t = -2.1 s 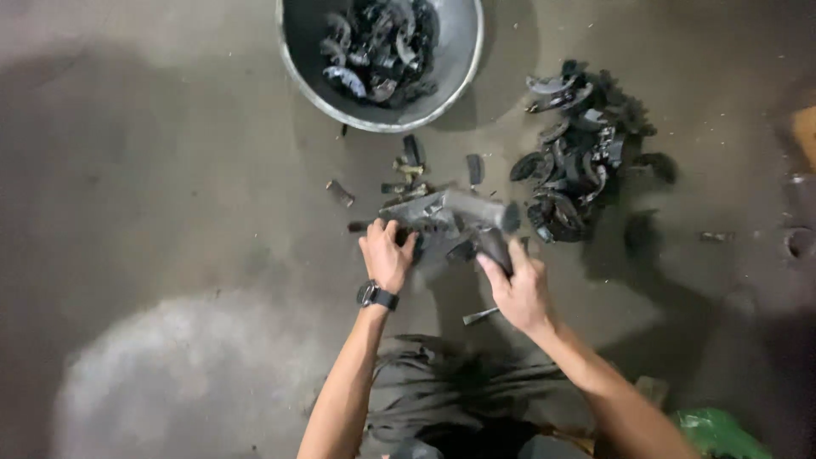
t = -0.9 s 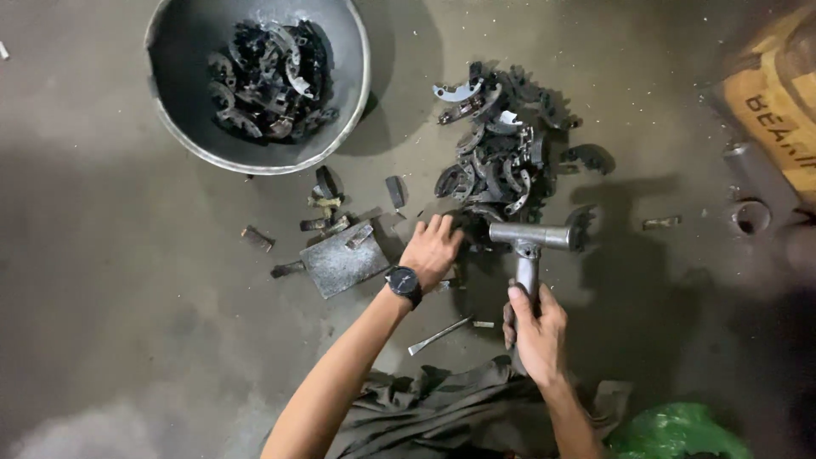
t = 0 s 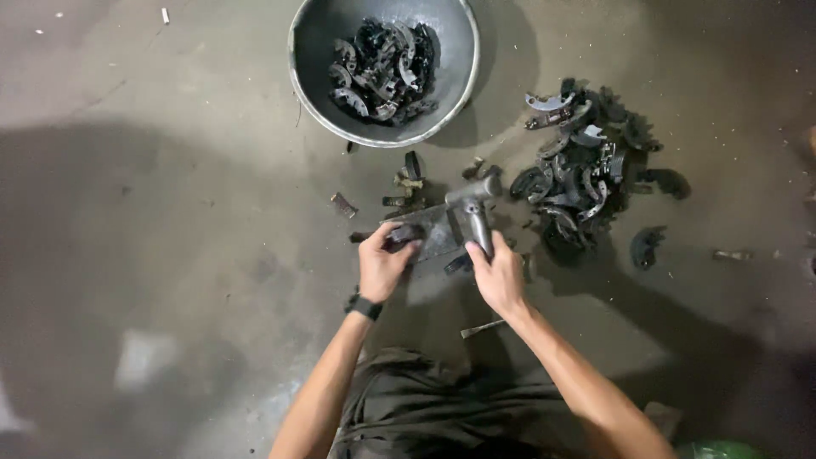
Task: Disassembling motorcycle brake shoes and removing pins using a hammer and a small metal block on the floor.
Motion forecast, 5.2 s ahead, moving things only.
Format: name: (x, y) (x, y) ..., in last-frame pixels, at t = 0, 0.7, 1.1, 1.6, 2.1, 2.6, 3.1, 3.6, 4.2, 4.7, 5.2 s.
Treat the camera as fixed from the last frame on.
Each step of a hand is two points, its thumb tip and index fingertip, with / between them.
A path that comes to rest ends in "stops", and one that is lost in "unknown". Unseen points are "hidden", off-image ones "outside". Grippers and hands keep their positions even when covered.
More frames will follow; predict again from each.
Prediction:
T-shaped steel hammer: (479, 223) (495, 259) (500, 258) (513, 261) (492, 246) (470, 237) (488, 223) (487, 228) (521, 233) (506, 246) (501, 250)
rectangular metal block: (427, 235) (427, 235) (432, 231) (414, 227) (414, 227) (414, 227) (414, 227) (414, 227) (429, 221) (443, 239) (443, 239)
dark curved brake shoe: (404, 236) (439, 232) (423, 229) (429, 236) (435, 243) (434, 239) (434, 234) (432, 238) (429, 221) (448, 240) (444, 241)
left hand: (419, 242)/(409, 225) (438, 246)/(427, 228) (418, 235)/(419, 216) (431, 256)/(445, 239) (439, 257)/(430, 238) (436, 258)/(429, 239) (435, 258)/(428, 240) (434, 258)/(428, 240) (414, 257)/(403, 195) (454, 282)/(435, 234) (426, 238)/(421, 244)
right hand: (471, 244)/(481, 247) (487, 281)/(492, 289) (490, 280)/(496, 287) (501, 281)/(507, 293) (486, 268)/(493, 261) (463, 256)/(478, 252) (479, 244)/(494, 238) (472, 244)/(492, 246) (508, 254)/(516, 269) (498, 267)/(508, 280) (496, 271)/(506, 281)

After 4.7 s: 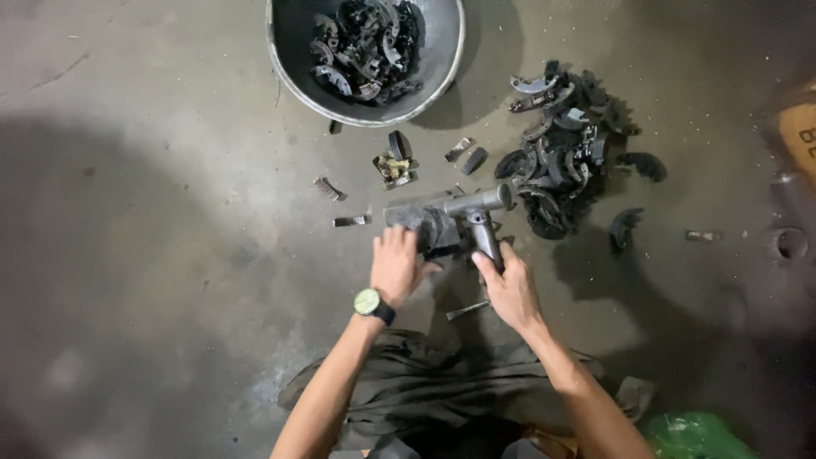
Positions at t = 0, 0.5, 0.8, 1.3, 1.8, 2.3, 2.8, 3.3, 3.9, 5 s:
T-shaped steel hammer: (485, 233) (481, 238) (473, 229) (458, 216) (483, 213) (504, 253) (546, 229) (572, 235) (568, 226) (473, 197)
dark curved brake shoe: (428, 229) (425, 231) (427, 231) (426, 230) (419, 236) (416, 234) (446, 53) hidden hidden hidden
dark curved brake shoe: hidden hidden hidden hidden hidden (514, 169) (514, 169) (491, 169) (476, 157) (422, 215)
left hand: (435, 271)/(415, 224) (407, 228)/(402, 234) (418, 239)/(406, 229) (419, 242)/(409, 234) (417, 239)/(404, 236) (413, 244)/(402, 237) (490, 147)/(465, 81) (480, 175)/(477, 164) (471, 170)/(468, 136) (410, 225)/(425, 212)
right hand: (477, 254)/(487, 267) (475, 259)/(485, 269) (467, 250)/(479, 241) (449, 235)/(469, 232) (465, 232)/(484, 220) (497, 273)/(508, 283) (532, 247)/(535, 261) (556, 251)/(550, 257) (554, 244)/(547, 246) (466, 217)/(478, 223)

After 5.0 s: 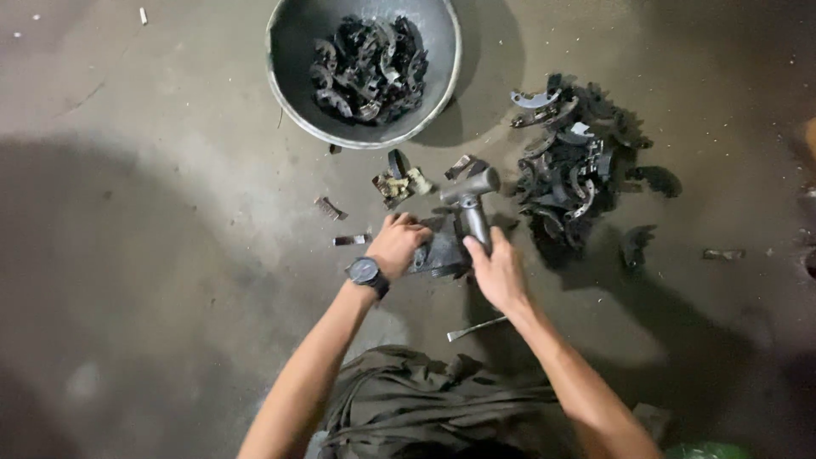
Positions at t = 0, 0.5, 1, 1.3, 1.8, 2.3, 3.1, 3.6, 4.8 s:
T-shaped steel hammer: (476, 221) (477, 245) (475, 251) (463, 243) (465, 233) (473, 225) (482, 262) (521, 257) (549, 253)
dark curved brake shoe: (425, 238) (423, 241) (424, 241) (423, 243) (425, 244) (426, 242) (413, 247) (386, 178) hidden
left hand: (412, 249)/(428, 236) (426, 263)/(417, 249) (428, 258)/(418, 253) (426, 261)/(417, 255) (425, 264)/(418, 256) (427, 265)/(419, 257) (411, 270)/(410, 265) (383, 192)/(378, 178) (461, 182)/(459, 171)
right hand: (468, 242)/(482, 248) (467, 269)/(480, 269) (460, 271)/(473, 263) (460, 266)/(475, 264) (460, 259)/(472, 261) (464, 249)/(477, 251) (475, 281)/(481, 286) (511, 275)/(512, 291) (545, 267)/(546, 268)

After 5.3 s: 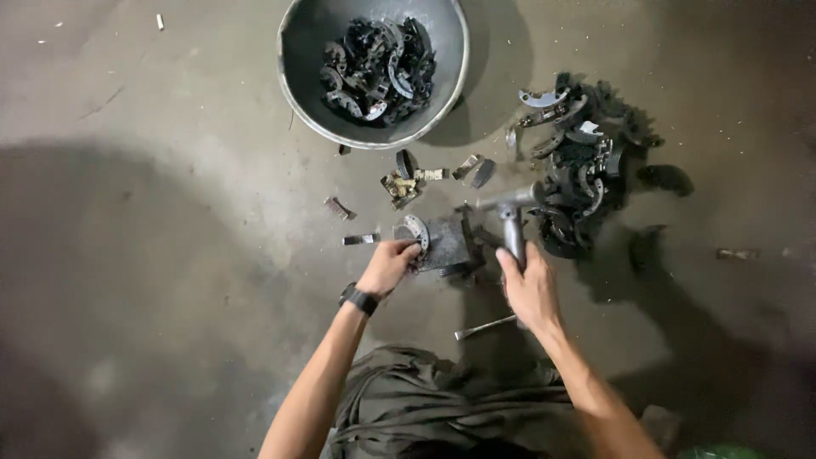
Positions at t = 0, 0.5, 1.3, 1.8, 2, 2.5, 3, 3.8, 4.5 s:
T-shaped steel hammer: (513, 231) (487, 247) (468, 251) (468, 235) (492, 226) (503, 229) (485, 229) (475, 225) (524, 240)
silver curved brake shoe: (417, 233) (414, 237) (407, 245) (415, 248) (413, 245) (407, 251) (406, 237) (396, 248) (399, 253)
left hand: (418, 248)/(422, 250) (431, 257)/(421, 249) (435, 257)/(428, 249) (436, 263)/(429, 256) (439, 262)/(431, 256) (436, 250)/(429, 252) (427, 248)/(418, 241) (426, 249)/(413, 249) (442, 273)/(411, 223)
right hand: (502, 249)/(515, 261) (476, 274)/(489, 281) (468, 268)/(480, 264) (465, 253)/(480, 252) (472, 242)/(488, 240) (495, 253)/(503, 260) (478, 258)/(492, 254) (476, 259)/(489, 255) (517, 263)/(530, 272)

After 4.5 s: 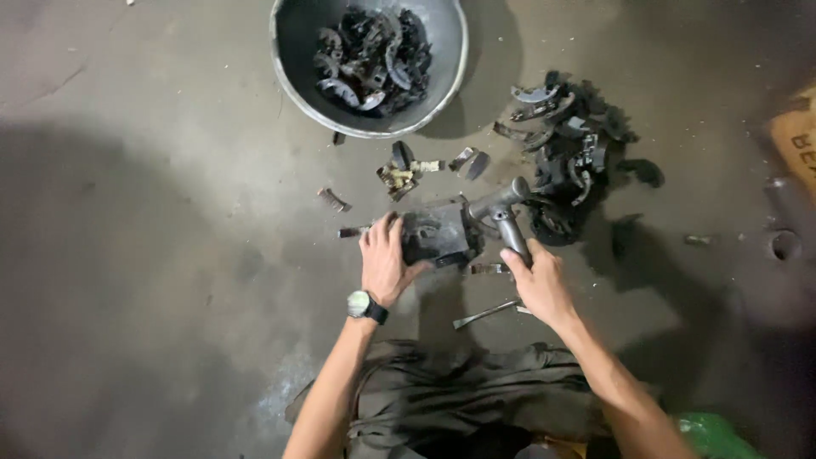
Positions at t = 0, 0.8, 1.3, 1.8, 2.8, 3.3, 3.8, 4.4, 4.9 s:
T-shaped steel hammer: (509, 229) (498, 267) (533, 294) (499, 208) (493, 292) (463, 198) (501, 279) (523, 277) (559, 289)
rectangular metal block: (431, 235) (410, 225) (409, 228) (403, 226) (407, 216) (402, 255) (416, 234) (403, 229) (403, 229)
silver curved brake shoe: (422, 232) (422, 232) (428, 223) (425, 222) (415, 226) (415, 226) (415, 226) (420, 236) (480, 252)
left hand: (430, 266)/(399, 216) (391, 250)/(377, 195) (399, 261)/(399, 228) (382, 258)/(382, 227) (399, 259)/(375, 197) (381, 282)/(377, 230) (404, 268)/(388, 213) (396, 245)/(394, 223) (434, 244)/(443, 233)
right hand: (503, 252)/(515, 260) (499, 286)/(506, 289) (535, 301)/(537, 325) (496, 216)/(490, 235) (488, 300)/(486, 319) (458, 205)/(459, 232) (498, 285)/(490, 295) (529, 298)/(541, 280) (487, 252)/(486, 242)

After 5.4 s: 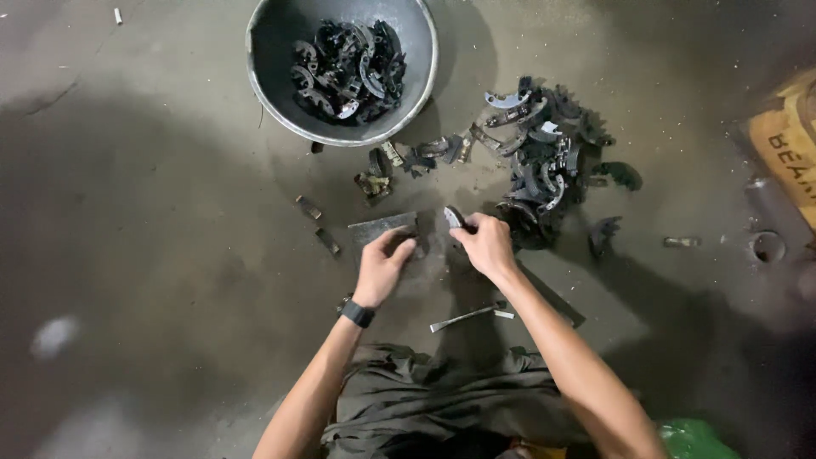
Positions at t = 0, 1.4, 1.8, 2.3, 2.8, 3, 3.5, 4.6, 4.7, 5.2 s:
T-shaped steel hammer: (542, 291) (534, 287) (537, 288) (524, 284) (519, 284) (522, 275) (552, 229) (514, 269) (515, 270) (505, 261)
thin steel chisel: (465, 316) (453, 205) (458, 212) (461, 214) (462, 216) (469, 216) (470, 215) (454, 224) (455, 224) (456, 234)
left hand: (411, 243)/(412, 229) (447, 216)/(449, 206) (450, 223)/(450, 215) (450, 225)/(449, 216) (448, 227)/(450, 219) (445, 229)/(456, 216) (449, 227)/(458, 216) (443, 232)/(445, 228) (442, 234)/(445, 227) (438, 244)/(450, 237)
right hand: (453, 230)/(462, 221) (518, 300)/(520, 274) (524, 293)/(521, 283) (513, 294)/(514, 276) (508, 293)/(507, 276) (508, 285)/(515, 255) (538, 229)/(542, 218) (503, 278)/(510, 249) (503, 278)/(508, 254) (494, 264)/(501, 248)

